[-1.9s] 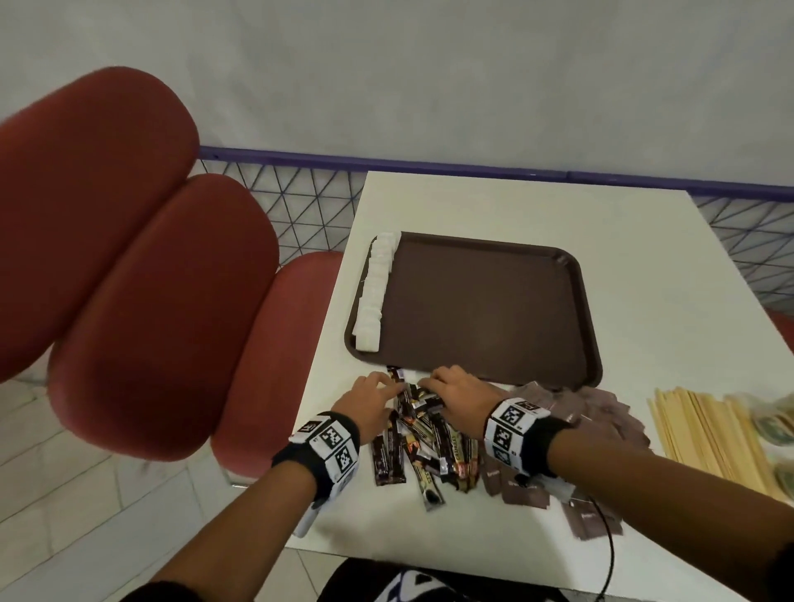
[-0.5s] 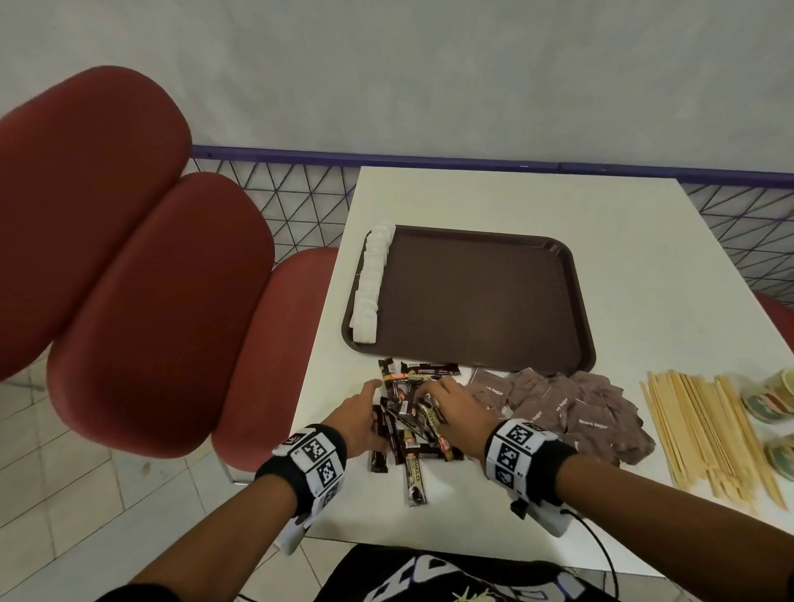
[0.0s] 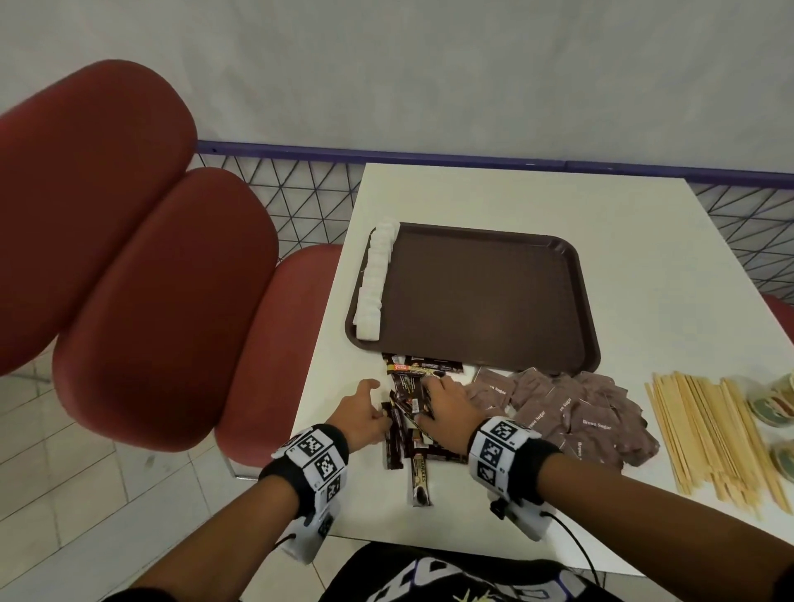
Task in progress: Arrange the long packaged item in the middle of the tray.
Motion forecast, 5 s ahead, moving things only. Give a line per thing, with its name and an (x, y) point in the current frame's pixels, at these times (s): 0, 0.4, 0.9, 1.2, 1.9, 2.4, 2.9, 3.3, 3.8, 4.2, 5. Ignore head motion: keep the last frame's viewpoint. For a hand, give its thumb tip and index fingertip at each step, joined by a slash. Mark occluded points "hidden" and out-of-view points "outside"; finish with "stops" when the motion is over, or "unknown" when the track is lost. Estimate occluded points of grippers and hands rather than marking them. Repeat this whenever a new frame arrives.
bunch of coffee stick sachets: (408, 416) (401, 406) (397, 383) (395, 382) (468, 336) (477, 325) (420, 320) (414, 330) (413, 331) (422, 347) (368, 364)
gold and brown coffee stick sachet: hidden hidden hidden hidden hidden hidden hidden hidden hidden (491, 356) (439, 301)
left hand: (387, 418)/(380, 384) (386, 410)/(377, 380) (389, 397)/(389, 378) (371, 375)/(385, 355) (457, 394)/(453, 354) (435, 392)/(446, 390) (438, 296)/(440, 308) (421, 312)/(440, 316) (430, 326)/(434, 319) (431, 327)/(429, 319) (379, 342)/(375, 332)
right hand: (416, 412)/(420, 377) (404, 410)/(415, 370) (408, 415)/(409, 365) (417, 413)/(410, 370) (463, 327)/(484, 303) (470, 323)/(494, 301) (410, 324)/(424, 298) (407, 338)/(420, 297) (420, 349)/(431, 303) (479, 315)/(467, 318) (455, 278)/(464, 270)

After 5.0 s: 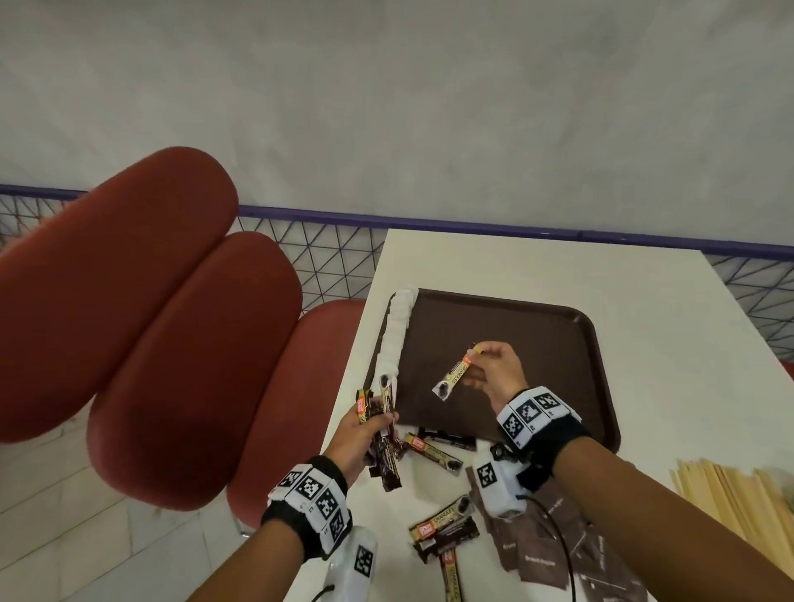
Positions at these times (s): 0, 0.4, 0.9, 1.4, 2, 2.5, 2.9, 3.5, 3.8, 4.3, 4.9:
bunch of coffee stick sachets: (382, 437) (382, 400) (369, 374) (367, 356) (362, 352) (365, 353) (377, 352) (401, 357) (392, 358) (363, 350) (358, 348)
gold and brown coffee stick sachet: (454, 375) (466, 355) (444, 316) (444, 320) (437, 313) (439, 309) stops
gold and brown coffee stick sachet: hidden hidden hidden hidden hidden hidden hidden (416, 331) (427, 331) (441, 311) (436, 312)
left hand: (394, 416)/(390, 404) (393, 379)/(392, 369) (378, 359)/(377, 352) (376, 342)/(377, 335) (372, 337)/(373, 331) (373, 338)/(373, 331) (387, 339)/(386, 327) (416, 343)/(417, 334) (407, 344)/(406, 335) (375, 332)/(373, 330) (369, 330)/(366, 327)
right hand: (470, 354)/(478, 347) (463, 330)/(471, 322) (445, 314)/(438, 307) (444, 321)/(447, 308) (448, 301)/(438, 291) (450, 317)/(440, 296) (429, 309)/(426, 299) (415, 324)/(415, 316) (438, 321)/(442, 313) (448, 308)/(454, 304) (446, 316)/(440, 302)

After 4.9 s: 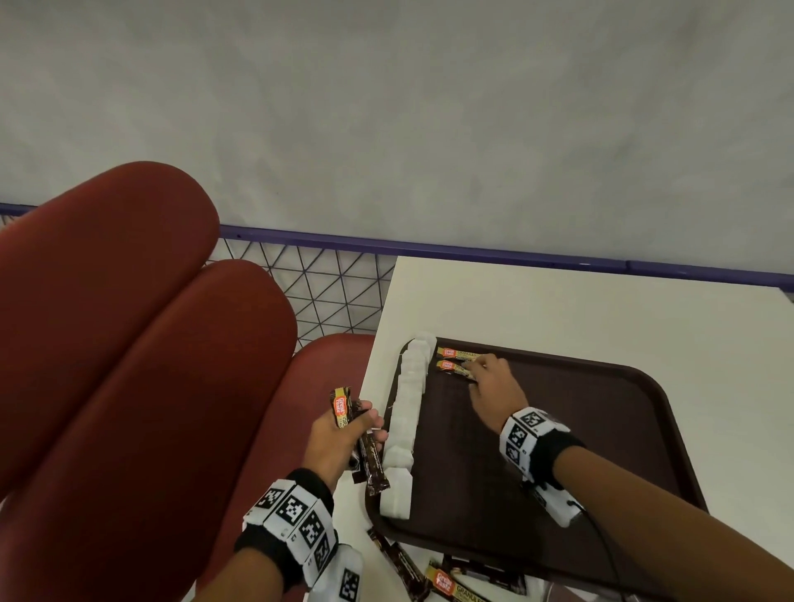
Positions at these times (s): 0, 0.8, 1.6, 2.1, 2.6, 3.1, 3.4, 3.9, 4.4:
bunch of coffee stick sachets: (361, 438) (369, 439) (389, 435) (387, 437) (357, 423) (346, 430) (356, 429) (388, 418) (374, 430)
gold and brown coffee stick sachet: hidden hidden (425, 422) (436, 421) (469, 380) (459, 380) stops
gold and brown coffee stick sachet: hidden hidden hidden hidden hidden hidden hidden (412, 431) (435, 419)
left hand: (375, 413)/(372, 406) (381, 409)/(378, 407) (402, 401)/(402, 406) (409, 421)/(401, 412) (370, 404)/(370, 401) (362, 418)/(362, 407) (372, 417)/(368, 414) (410, 403)/(404, 398) (396, 410)/(394, 403)
right hand: (474, 380)/(465, 360) (455, 382)/(454, 356) (438, 438)/(450, 431) (452, 433)/(455, 424) (476, 390)/(476, 375) (469, 385)/(469, 370) (462, 384)/(467, 366) (415, 429)/(408, 430) (444, 431)/(447, 412)

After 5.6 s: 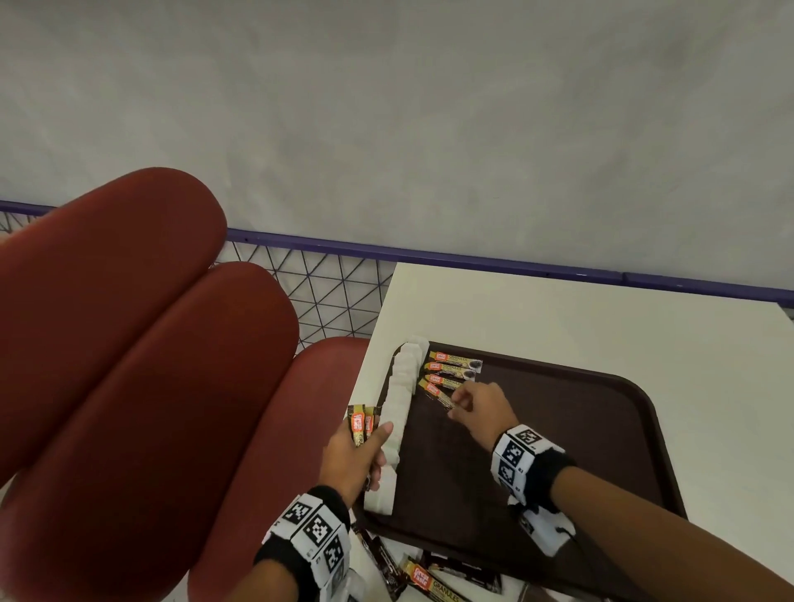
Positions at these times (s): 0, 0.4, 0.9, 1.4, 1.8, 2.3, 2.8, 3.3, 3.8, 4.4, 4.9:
bunch of coffee stick sachets: (365, 432) (342, 435) (349, 432) (382, 431) (372, 443) hidden hidden hidden hidden hidden hidden
gold and brown coffee stick sachet: hidden hidden hidden (391, 431) (408, 431) (444, 405) stops
gold and brown coffee stick sachet: hidden hidden hidden hidden hidden (353, 454) (333, 452) (359, 449) (418, 445) (441, 423) (437, 418)
left hand: (388, 421)/(379, 428) (350, 424)/(354, 432) (356, 420)/(361, 417) (388, 418)/(395, 420) (387, 421)/(392, 427) (366, 417)/(367, 425) (341, 425)/(342, 426) (354, 423)/(351, 424) (397, 429)/(387, 432) (352, 446)/(351, 438) (339, 477)/(342, 471)
right hand: (450, 410)/(452, 402) (454, 398)/(454, 385) (443, 393)/(444, 379) (394, 452)/(401, 437) (427, 441)/(426, 427) (454, 415)/(456, 400) (449, 411)/(452, 394) (432, 414)/(435, 399) (412, 449)/(414, 431) (443, 424)/(448, 409) (438, 419)/(443, 402)

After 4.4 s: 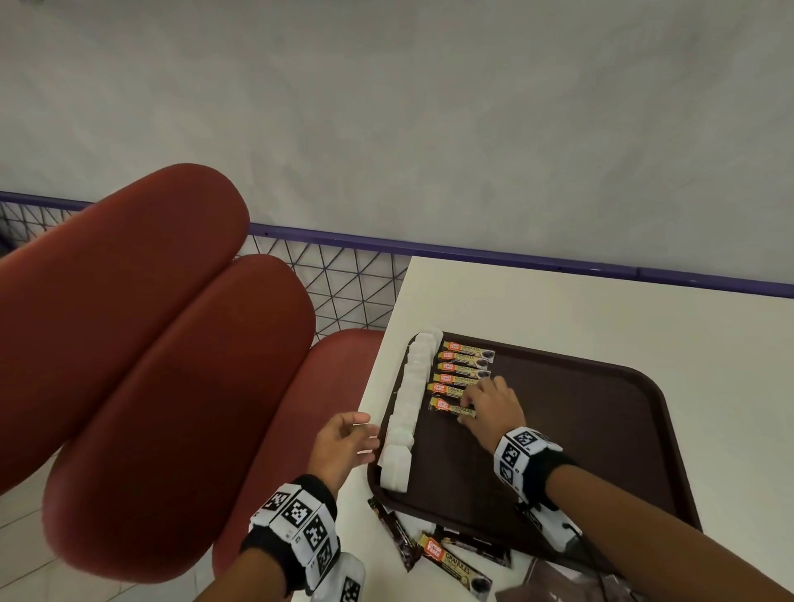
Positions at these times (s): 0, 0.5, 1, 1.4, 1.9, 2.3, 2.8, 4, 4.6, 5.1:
bunch of coffee stick sachets: hidden hidden outside outside outside outside outside (419, 521) (444, 494) (446, 500)
left hand: (370, 426)/(369, 419) (357, 456)/(360, 450) (381, 512)/(362, 492) (388, 531)/(366, 513) (399, 562)/(394, 545) (409, 557)/(412, 548) outside/(423, 560) (363, 509)/(355, 513) (429, 475)/(440, 481) (445, 476)/(452, 481)
right hand: (456, 409)/(461, 395) (452, 405)/(457, 389) (464, 506)/(459, 508) outside/(472, 601) outside/(460, 595) outside/(436, 586) outside/(444, 571) (425, 554)/(418, 520) (432, 469)/(440, 462) (444, 475)/(418, 498)

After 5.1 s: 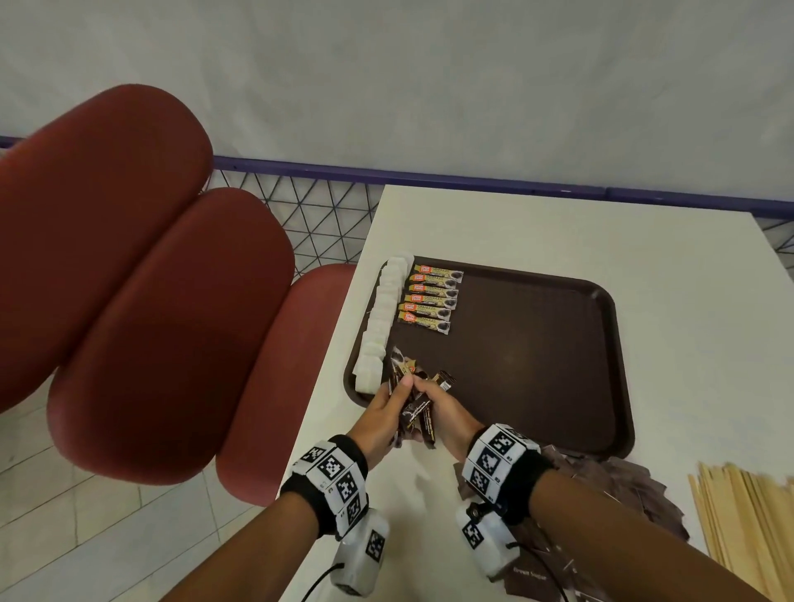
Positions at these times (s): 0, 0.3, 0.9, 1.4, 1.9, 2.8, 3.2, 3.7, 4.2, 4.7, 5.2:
bunch of coffee stick sachets: (414, 397) (415, 401) (403, 403) (388, 406) (360, 379) (354, 361) (344, 365) (341, 370) (349, 370) (347, 372) (335, 380)
gold and brown coffee stick sachet: hidden hidden (436, 384) (454, 370) (420, 374) (434, 341) (423, 332) stops
gold and brown coffee stick sachet: hidden hidden hidden (414, 396) (411, 391) (411, 391) (411, 391) (411, 391) (414, 362) (434, 352) (414, 352)
left hand: (410, 373)/(418, 380) (411, 378)/(421, 381) (413, 394)/(419, 392) (400, 403)/(403, 393) (381, 385)/(374, 378) (378, 355)/(369, 357) (357, 361)/(360, 359) (350, 369)/(352, 359) (360, 367)/(360, 356) (358, 370)/(358, 358) (346, 378)/(346, 368)
right hand: (409, 373)/(387, 394) (425, 377)/(399, 375) (425, 364)/(428, 348) (439, 346)/(423, 351) (440, 388)/(427, 369) (438, 347)/(435, 332) (429, 333)/(432, 321) (413, 351)/(423, 342) (428, 371)/(424, 364) (439, 358)/(439, 344) (418, 349)/(424, 326)

